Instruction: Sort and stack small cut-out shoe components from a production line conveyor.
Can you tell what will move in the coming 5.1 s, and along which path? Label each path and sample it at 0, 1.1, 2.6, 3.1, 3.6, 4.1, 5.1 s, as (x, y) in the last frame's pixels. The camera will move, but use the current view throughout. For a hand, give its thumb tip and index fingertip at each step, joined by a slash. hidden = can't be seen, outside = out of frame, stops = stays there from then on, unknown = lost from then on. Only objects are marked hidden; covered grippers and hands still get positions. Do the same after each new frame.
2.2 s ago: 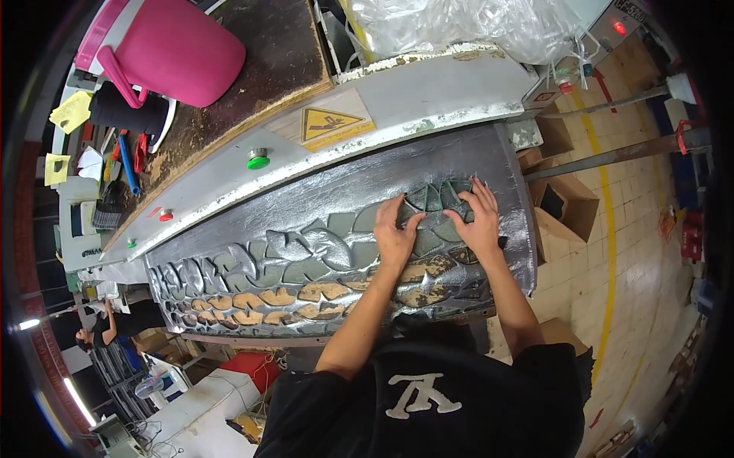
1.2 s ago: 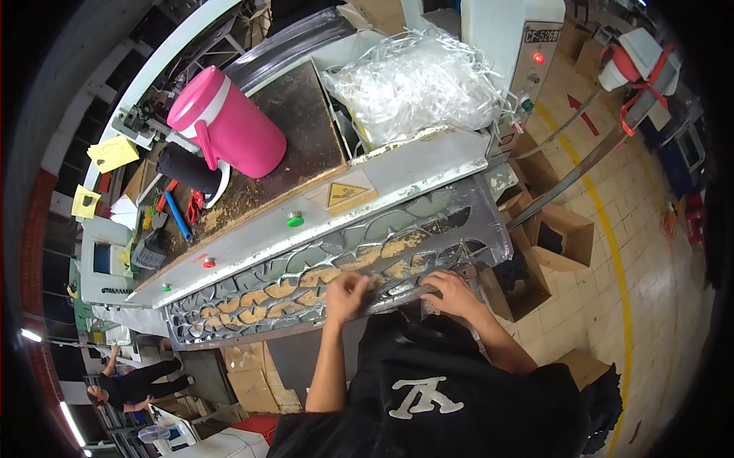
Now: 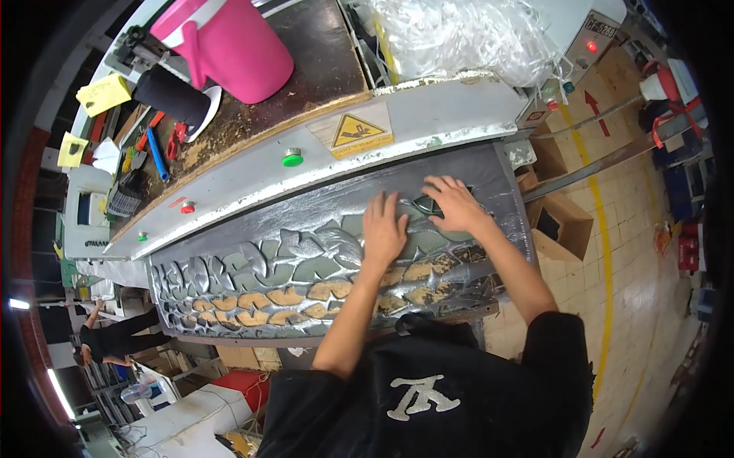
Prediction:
green leaf-shaped cutting die: (436, 204) (474, 303) (475, 197) (469, 191) (453, 239) (446, 246) (480, 187)
curved grey cut-out bundle: hidden hidden (414, 205) (413, 203) (431, 240) (413, 248) (379, 264)
left hand: (404, 215)/(395, 196) (445, 212)/(434, 201) (412, 198)/(413, 202) (412, 200)/(409, 188) (427, 241)/(432, 240) (419, 233)/(423, 243) (474, 231)/(462, 200)
right hand: (432, 214)/(427, 187) (465, 312)/(480, 306) (441, 241)/(439, 224) (466, 198)/(472, 182) (444, 251)/(439, 231) (436, 256)/(433, 245) (477, 210)/(488, 192)

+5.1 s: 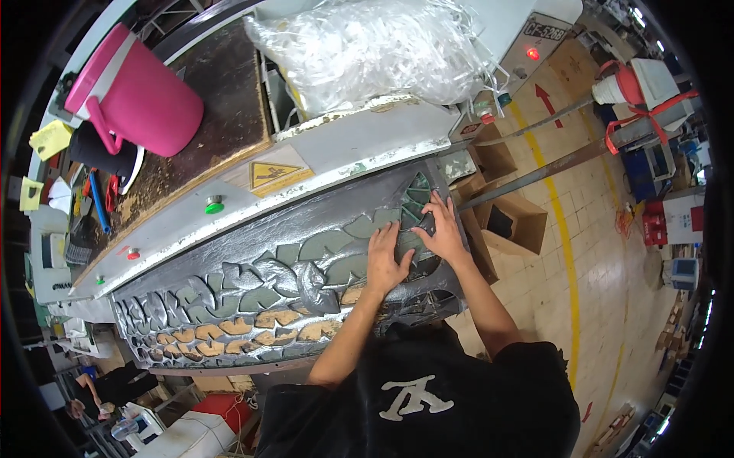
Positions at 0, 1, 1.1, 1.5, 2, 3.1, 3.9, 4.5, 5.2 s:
sliding cutting board with silver sheet: (292, 281) (292, 281) (292, 281) (292, 281) (292, 281) (292, 281) (292, 281) (271, 256) (266, 251)
left hand: (412, 251)/(397, 221) (403, 250)/(391, 224) (400, 250)/(389, 225) (397, 245)/(381, 224) (398, 235)/(393, 221) unknown
right hand: (415, 228)/(425, 209) (426, 207)/(432, 199) (425, 209)/(429, 202) (422, 228)/(427, 200) (412, 232)/(426, 206) (414, 232)/(428, 207) (416, 224)/(430, 196) (399, 288)/(395, 276) (412, 284)/(410, 265)

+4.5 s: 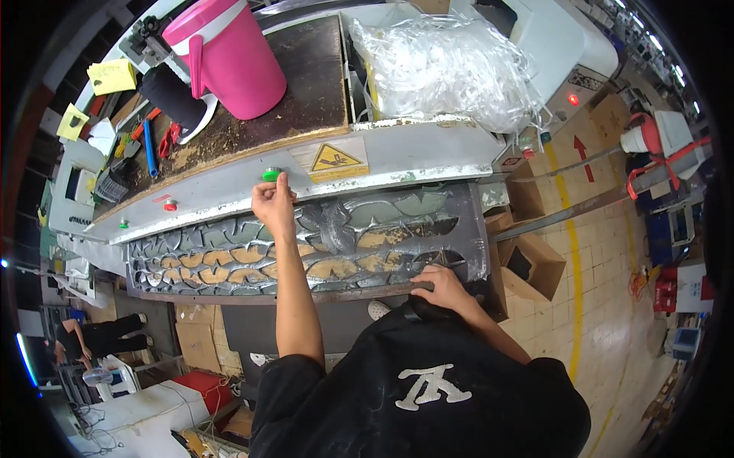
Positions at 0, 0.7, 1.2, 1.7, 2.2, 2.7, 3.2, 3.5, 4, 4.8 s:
green leaf-shaped cutting die: hidden hidden (443, 193) (461, 223) (464, 222) (467, 222) (455, 215) (437, 214) (428, 287) (411, 313)
sliding cutting board with silver sheet: (300, 238) (297, 233) (305, 246) (311, 272) stops
curved grey cut-out bundle: (336, 227) (336, 227) (336, 227) (336, 227) (336, 227) (336, 227) (336, 227) (336, 227) (336, 227) (348, 283)
left hand: (283, 176)/(276, 184) (391, 296)/(380, 280) (392, 307)/(380, 293) (464, 243)/(443, 214) (466, 239)/(448, 213) (467, 238)/(452, 207) (459, 231)/(443, 209) (444, 202)/(436, 205) (425, 304)/(421, 302) (367, 287)/(344, 279)
right hand: (416, 292)/(415, 281) (428, 292)/(431, 273) (431, 308)/(432, 295) (464, 245)/(478, 238) (470, 243)/(473, 238) (470, 246)/(488, 218) (464, 246)/(479, 224) (462, 243)/(476, 221) (443, 291)/(430, 280) (488, 269)/(465, 259)

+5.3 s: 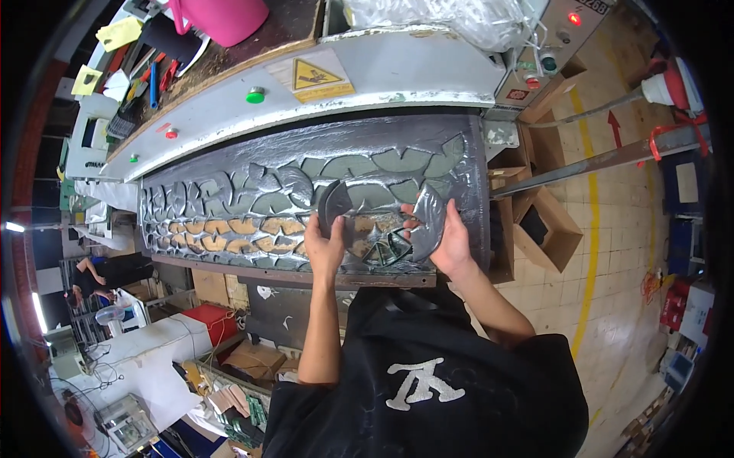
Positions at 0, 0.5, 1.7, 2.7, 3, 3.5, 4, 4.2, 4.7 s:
stack of grey cut-out shoe pieces: (427, 223) (338, 272) (320, 224) (243, 254) (232, 277) (259, 231) (229, 236) (219, 232) (181, 255)
silver notched cut-out: hidden hidden (242, 203) (242, 203) (276, 192) hidden hidden hidden hidden
left hand: (340, 220)/(329, 217) (326, 267)/(324, 256) (293, 193)/(297, 184) (221, 193)/(219, 177) (233, 198)/(237, 183) (216, 198)/(211, 187) (204, 193)/(202, 189) (196, 222)/(196, 206) (186, 205)/(193, 190)
right hand: (454, 199)/(417, 195) (348, 219)/(320, 253) (312, 221)/(322, 206) (240, 242)/(249, 228) (222, 282)/(233, 258) (257, 226)/(263, 212) (219, 241)/(230, 219) (214, 231)/(223, 216) (175, 265)/(184, 242)

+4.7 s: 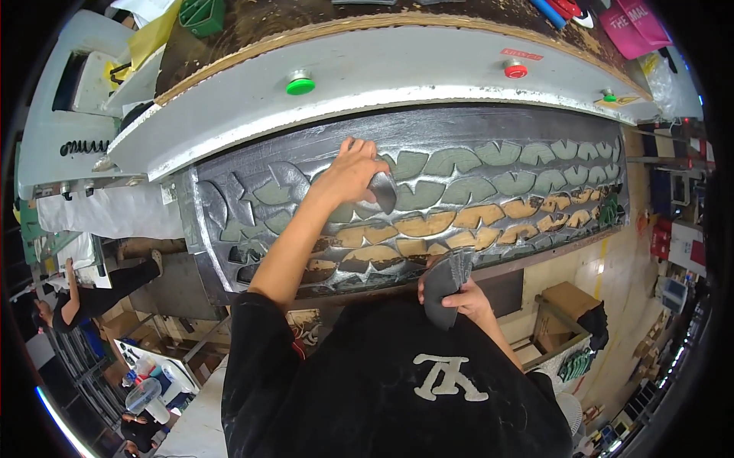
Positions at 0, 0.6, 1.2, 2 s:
stack of grey cut-out shoe pieces: (445, 286) (445, 262) (422, 237) (427, 272)
left hand: (369, 202)/(384, 173) (373, 202)/(382, 183) (403, 244)/(390, 220) (373, 170)/(358, 150)
right hand: (442, 307)/(425, 264) (439, 269)/(435, 236) (426, 225)/(417, 207) (426, 265)/(414, 254)

